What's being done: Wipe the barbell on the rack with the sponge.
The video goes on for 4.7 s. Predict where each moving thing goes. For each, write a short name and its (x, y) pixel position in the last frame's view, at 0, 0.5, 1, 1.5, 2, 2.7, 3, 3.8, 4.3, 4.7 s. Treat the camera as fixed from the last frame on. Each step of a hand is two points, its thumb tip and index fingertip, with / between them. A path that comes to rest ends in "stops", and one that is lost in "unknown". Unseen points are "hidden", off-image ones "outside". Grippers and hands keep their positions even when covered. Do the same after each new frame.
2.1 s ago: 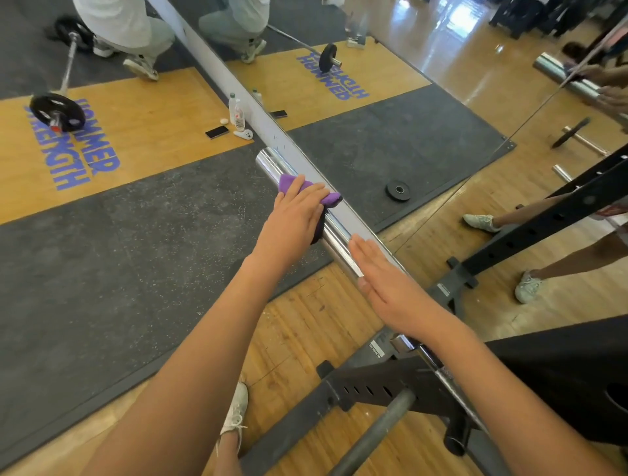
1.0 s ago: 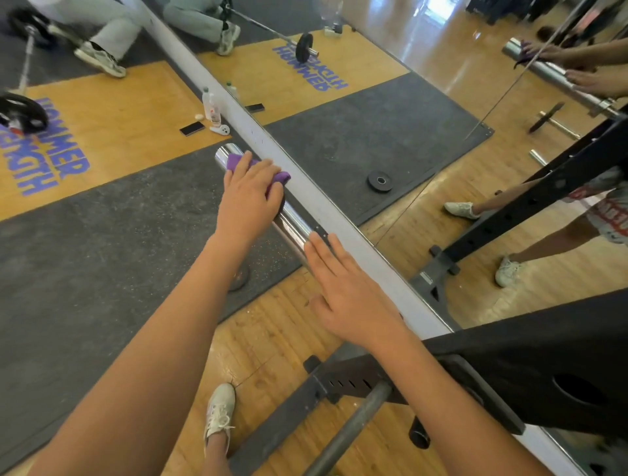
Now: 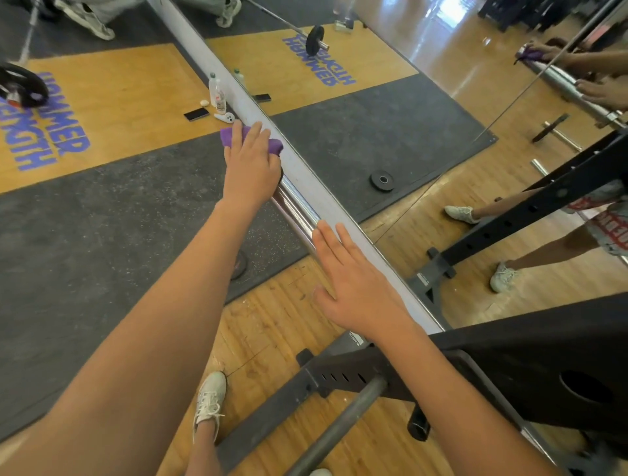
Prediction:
purple and black sponge cloth: (251, 146) (253, 152) (278, 181) (249, 143) (274, 177) (249, 147) (260, 160) (303, 207) (403, 344) (452, 459)
left hand: (269, 152)/(264, 132) (267, 155)/(260, 134) (288, 188)/(281, 159) (257, 146)/(236, 121) (279, 186)/(255, 161) (256, 159)/(229, 142) (267, 168)/(238, 148) (300, 216)/(300, 188) (386, 324)/(419, 294) (459, 456)/(462, 396)
right hand: (318, 282)/(319, 229) (310, 293)/(325, 239) (305, 288)/(336, 237) (306, 291)/(336, 233) (306, 292)/(335, 230) (301, 290)/(334, 226) (302, 293)/(333, 227) (332, 279)/(350, 220) (433, 348)/(447, 286) (461, 425)/(461, 389)

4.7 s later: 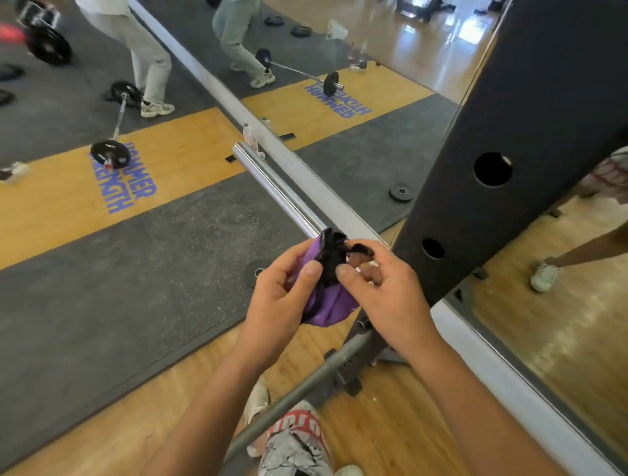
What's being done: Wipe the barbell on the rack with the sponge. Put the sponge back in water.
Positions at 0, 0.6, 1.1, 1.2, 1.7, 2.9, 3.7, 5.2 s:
purple and black sponge cloth: (329, 280) (377, 341) outside outside outside outside outside hidden
left hand: (317, 261)/(328, 239) (355, 330)/(357, 275) outside/(463, 389) outside/(502, 432) outside outside outside unknown
right hand: (341, 267)/(341, 247) (403, 332)/(420, 334) outside outside outside outside unknown

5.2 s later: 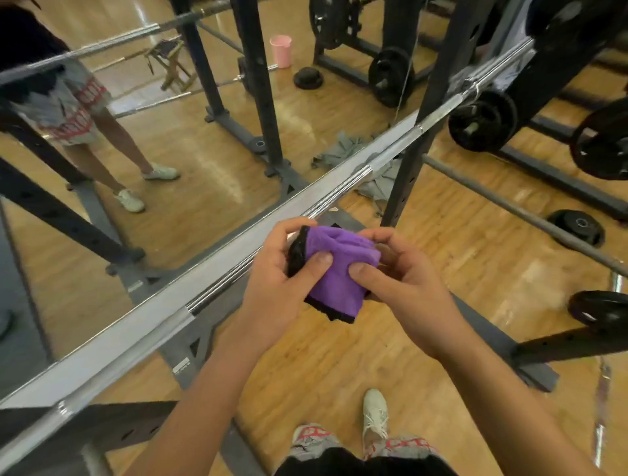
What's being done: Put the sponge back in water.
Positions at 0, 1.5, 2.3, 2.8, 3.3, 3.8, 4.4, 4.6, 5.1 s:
purple and black sponge cloth: (334, 270) outside outside outside outside outside outside outside outside
left hand: (331, 256)/(320, 225) outside outside outside outside outside outside outside outside
right hand: (351, 264)/(353, 245) outside outside outside outside outside outside outside outside

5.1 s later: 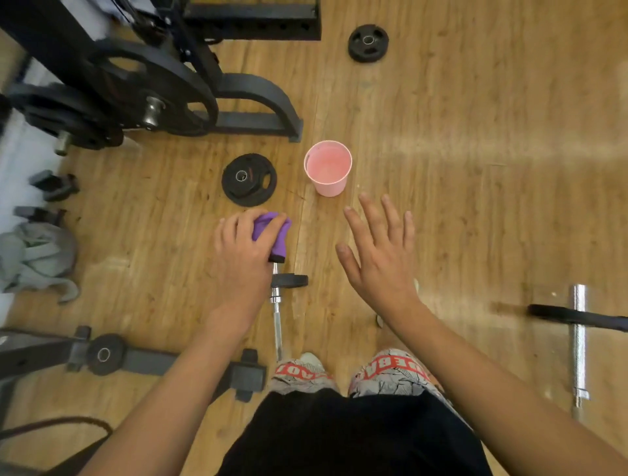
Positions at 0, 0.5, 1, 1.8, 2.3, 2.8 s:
purple and black sponge cloth: (271, 235) (319, 129) (332, 128) (350, 164) stops
left hand: (263, 243)/(272, 217) (320, 145)/(318, 114) (332, 138)/(330, 116) (351, 172)/(350, 156) (344, 170)/(338, 163) (349, 170)/(347, 166)
right hand: (343, 242)/(354, 209) (372, 118)/(372, 89) (358, 116)/(358, 103) (362, 159)/(362, 152) (353, 164)/(352, 161) (357, 164)/(355, 161)

